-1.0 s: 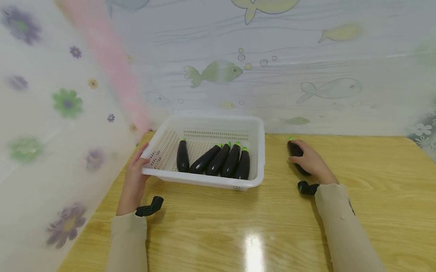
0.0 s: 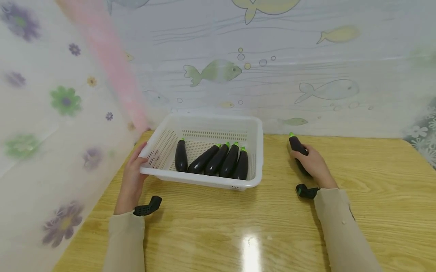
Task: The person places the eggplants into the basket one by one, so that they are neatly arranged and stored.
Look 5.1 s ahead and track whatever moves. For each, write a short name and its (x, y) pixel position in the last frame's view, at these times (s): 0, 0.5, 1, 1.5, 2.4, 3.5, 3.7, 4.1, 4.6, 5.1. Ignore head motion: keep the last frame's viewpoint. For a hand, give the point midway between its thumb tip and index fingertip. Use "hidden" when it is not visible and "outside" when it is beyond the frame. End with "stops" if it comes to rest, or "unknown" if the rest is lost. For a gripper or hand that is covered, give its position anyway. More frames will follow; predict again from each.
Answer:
dark purple eggplant with green stem: (300, 154) (302, 150) (301, 152) (302, 148) (295, 139) (289, 133) (283, 134) (277, 135) (271, 135) (269, 136)
right hand: (295, 146) (303, 142) (300, 143) (302, 141) (299, 132) (288, 127) (283, 128) (275, 129) (270, 129) (268, 129)

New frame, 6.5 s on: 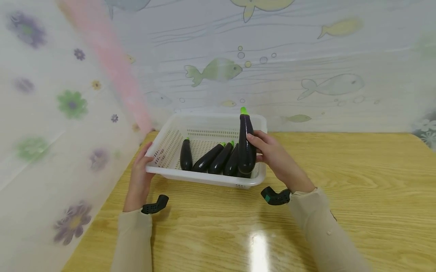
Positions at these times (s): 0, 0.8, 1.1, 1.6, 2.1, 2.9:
dark purple eggplant with green stem: (247, 142) (238, 136) (244, 131) (249, 128) (235, 129) (219, 126)
right hand: (244, 135) (237, 128) (245, 124) (251, 122) (235, 125) (221, 120)

